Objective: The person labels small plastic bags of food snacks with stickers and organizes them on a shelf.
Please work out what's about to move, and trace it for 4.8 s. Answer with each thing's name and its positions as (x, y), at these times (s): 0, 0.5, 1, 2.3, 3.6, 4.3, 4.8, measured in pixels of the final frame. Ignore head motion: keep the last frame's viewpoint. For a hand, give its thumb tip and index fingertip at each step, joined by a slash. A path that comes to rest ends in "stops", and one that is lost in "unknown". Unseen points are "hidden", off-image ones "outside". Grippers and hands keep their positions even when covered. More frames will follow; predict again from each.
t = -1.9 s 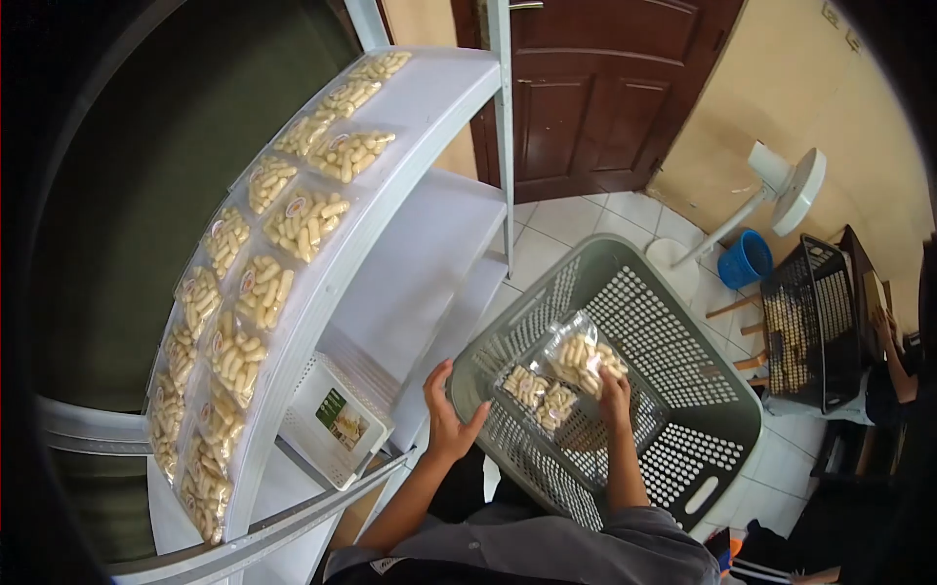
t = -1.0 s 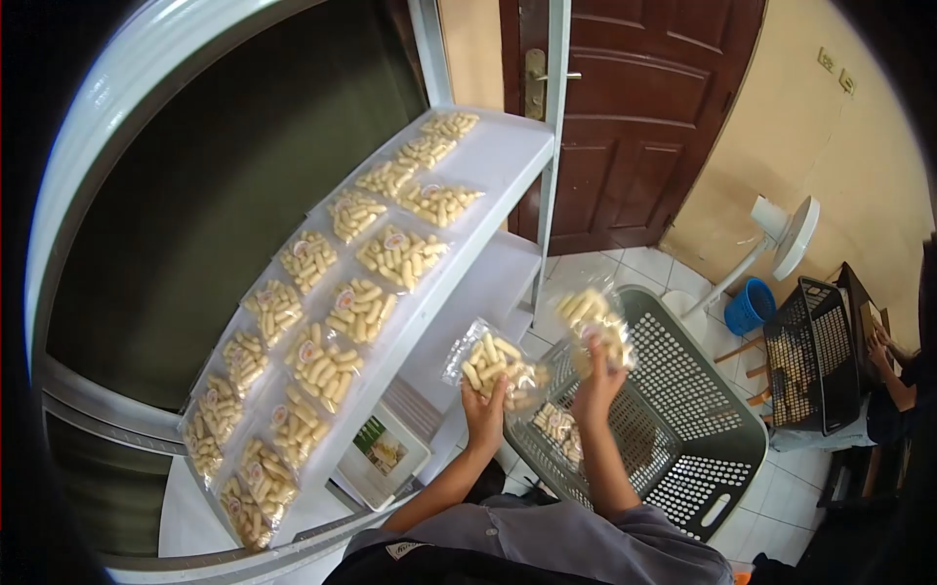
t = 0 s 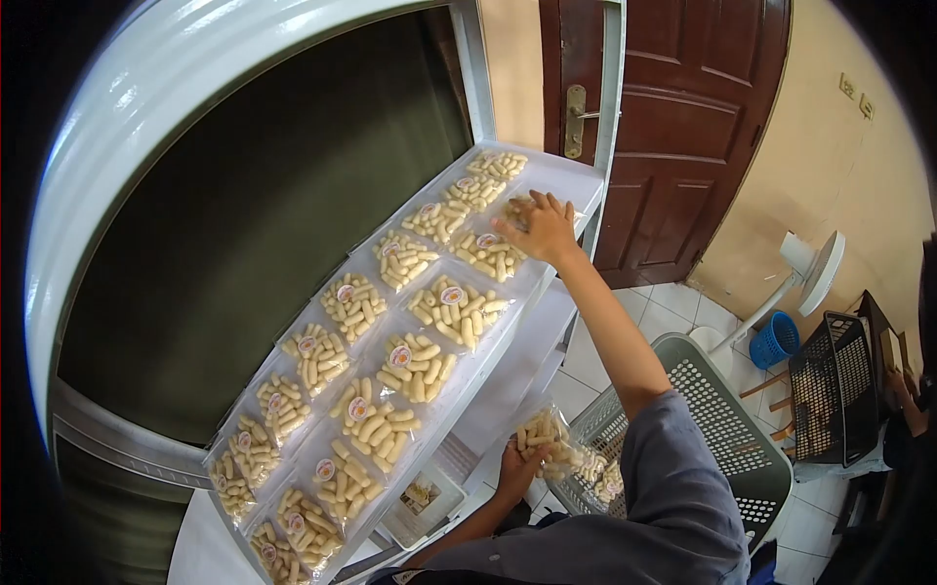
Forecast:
clear bag of pale snack sticks: (545, 440) (542, 440) (537, 403) (573, 148) hidden hidden (560, 193)
clear bag of pale snack sticks: (608, 480) (608, 480) (608, 480) (608, 480) (608, 480) (608, 468) (585, 465)
left hand: (546, 447)/(538, 434) (544, 445)/(535, 431) (541, 410)/(529, 396) (555, 471)/(541, 448) (563, 472)/(547, 453) stops
right hand: (497, 223)/(518, 202) (505, 240)/(518, 207) (585, 396)/(597, 368) (588, 164)/(593, 146) (626, 478)/(641, 467) (620, 465)/(619, 462) (594, 464)/(601, 463)

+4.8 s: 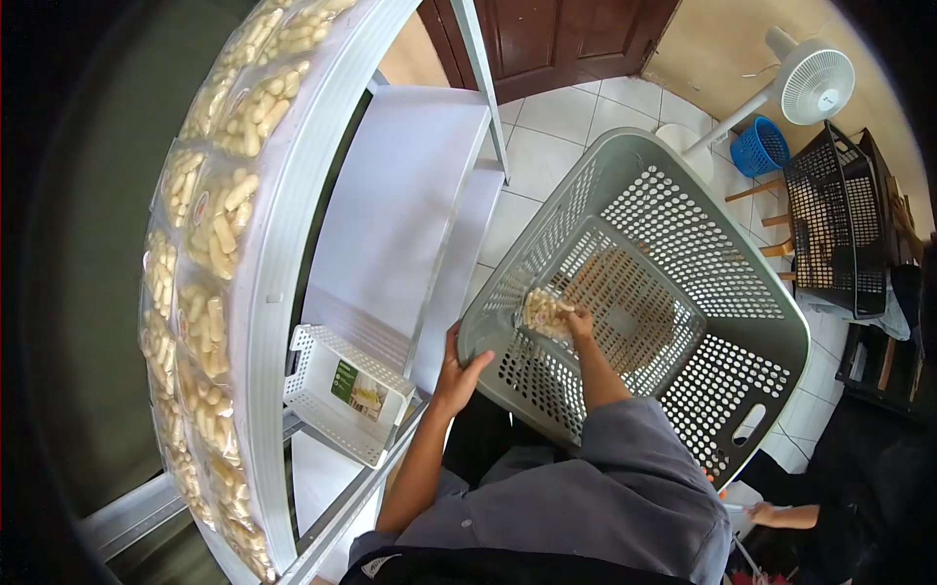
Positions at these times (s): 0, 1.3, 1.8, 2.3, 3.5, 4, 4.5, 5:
clear bag of pale snack sticks: (548, 313) (621, 267) outside outside outside stops
clear bag of pale snack sticks: (539, 310) (618, 262) outside outside outside outside (656, 143) (631, 155)
large gray-green perforated basket: (632, 310) (681, 194) (683, 204) hidden (671, 191) (676, 188) stops
left hand: (487, 355)/(473, 334) (563, 269)/(553, 250) (569, 265)/(543, 240) unknown
right hand: (557, 312)/(567, 307) (637, 268)/(637, 261) outside outside outside outside (677, 163)/(660, 145) (656, 167)/(638, 154)

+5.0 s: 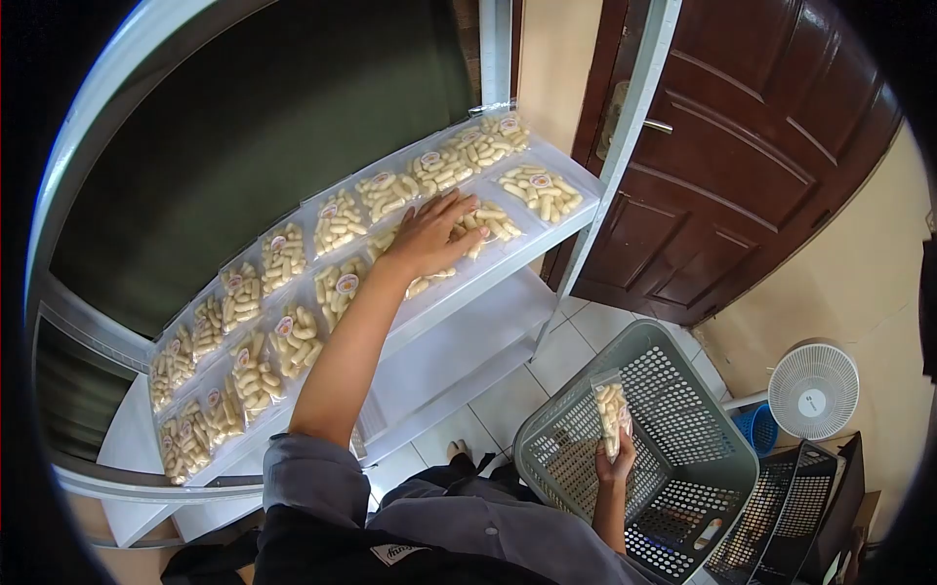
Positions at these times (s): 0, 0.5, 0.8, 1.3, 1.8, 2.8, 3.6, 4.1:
clear bag of pale snack sticks: (540, 192) (540, 192) (540, 192) (540, 192) (540, 192) hidden (530, 210) (530, 210)
clear bag of pale snack sticks: (611, 414) (617, 423) (620, 422) (624, 421) (624, 408) (561, 159) (551, 170) (558, 168)
left hand: (483, 232)/(470, 198) (437, 178)/(434, 153) (448, 159)/(439, 133) (487, 151)/(477, 124) (521, 149)/(512, 123) unknown
right hand: (623, 428)/(619, 413) (626, 438)/(626, 421) (629, 439)/(627, 423) (634, 439)/(633, 423) (637, 421)/(637, 404) (577, 166)/(578, 144) (559, 171)/(561, 154) (566, 184)/(562, 173)

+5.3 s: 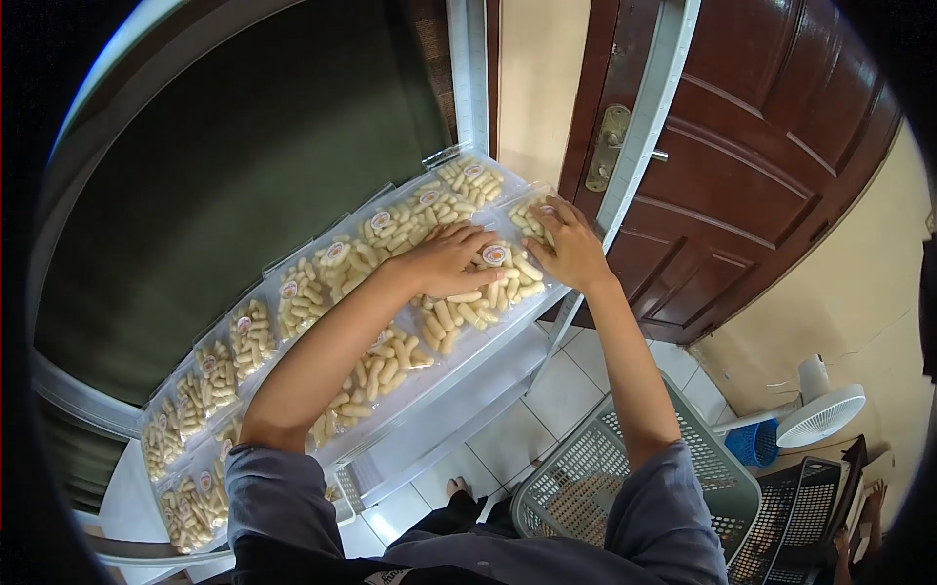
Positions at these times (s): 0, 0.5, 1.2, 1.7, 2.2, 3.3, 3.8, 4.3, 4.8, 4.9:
left hand: (500, 276)/(491, 233) (500, 270)/(487, 229) (366, 301)/(346, 252) (399, 268)/(396, 227) (399, 270)/(394, 223) (147, 483)/(137, 464) (162, 450)/(149, 438) (148, 470)/(131, 453) (190, 525)/(171, 505) (186, 521)/(164, 498)
right hand: (528, 242)/(535, 210) (528, 242)/(537, 211) (445, 216)/(446, 192) (443, 231)/(439, 196) (438, 227)/(437, 187) (228, 451)/(208, 416) (188, 453)/(171, 426) (163, 457)/(152, 427) (218, 524)/(195, 500) (198, 489)/(177, 462)

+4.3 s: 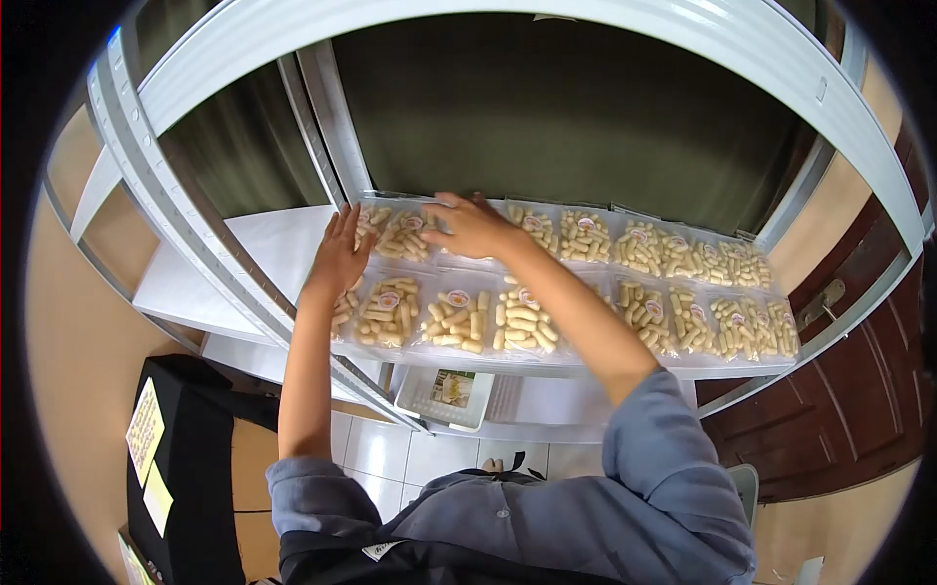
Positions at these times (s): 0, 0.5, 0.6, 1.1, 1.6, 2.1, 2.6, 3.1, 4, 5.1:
left hand: (375, 238)/(357, 211) (386, 318)/(373, 285) (398, 310)/(382, 273) (439, 259)/(427, 229) (478, 263)/(478, 231) (541, 305)/(535, 252) (602, 313)/(601, 256) (656, 321)/(649, 256) (718, 322)/(713, 263) (727, 514)/(728, 519)
right hand: (425, 244)/(426, 213) (452, 342)/(438, 303) (460, 298)/(451, 261) (460, 258)/(452, 240) (524, 234)/(522, 213) (586, 237)/(587, 213) (639, 245)/(649, 226) (682, 245)/(698, 233) (743, 258)/(749, 252) (705, 522)/(727, 511)

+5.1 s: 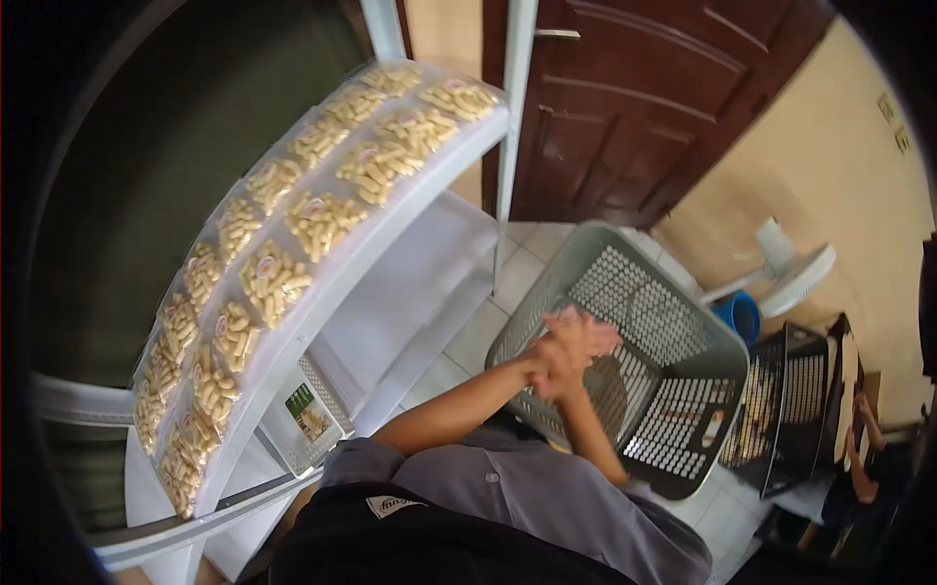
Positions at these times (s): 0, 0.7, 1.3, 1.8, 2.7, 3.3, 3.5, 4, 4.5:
large gray-green perforated basket: (618, 358) (618, 358) (617, 386) (608, 410) (599, 445) (601, 452) (601, 465) (525, 549) outside
round wooden stool: (597, 398) (597, 398) (597, 398) (597, 398) (592, 424) (596, 427) (593, 431) (535, 487) (494, 531)
left hand: (575, 317)/(591, 311) (521, 322)/(529, 317) (492, 392)/(501, 373) (481, 435)/(489, 415) (393, 583)/(390, 571) outside outside outside outside
right hand: (545, 356)/(559, 324) (637, 401)/(663, 387) (623, 479)/(633, 479) (608, 525)/(612, 521) (615, 538)/(629, 526) (619, 525)/(634, 510) (626, 535)/(632, 525) outside outside

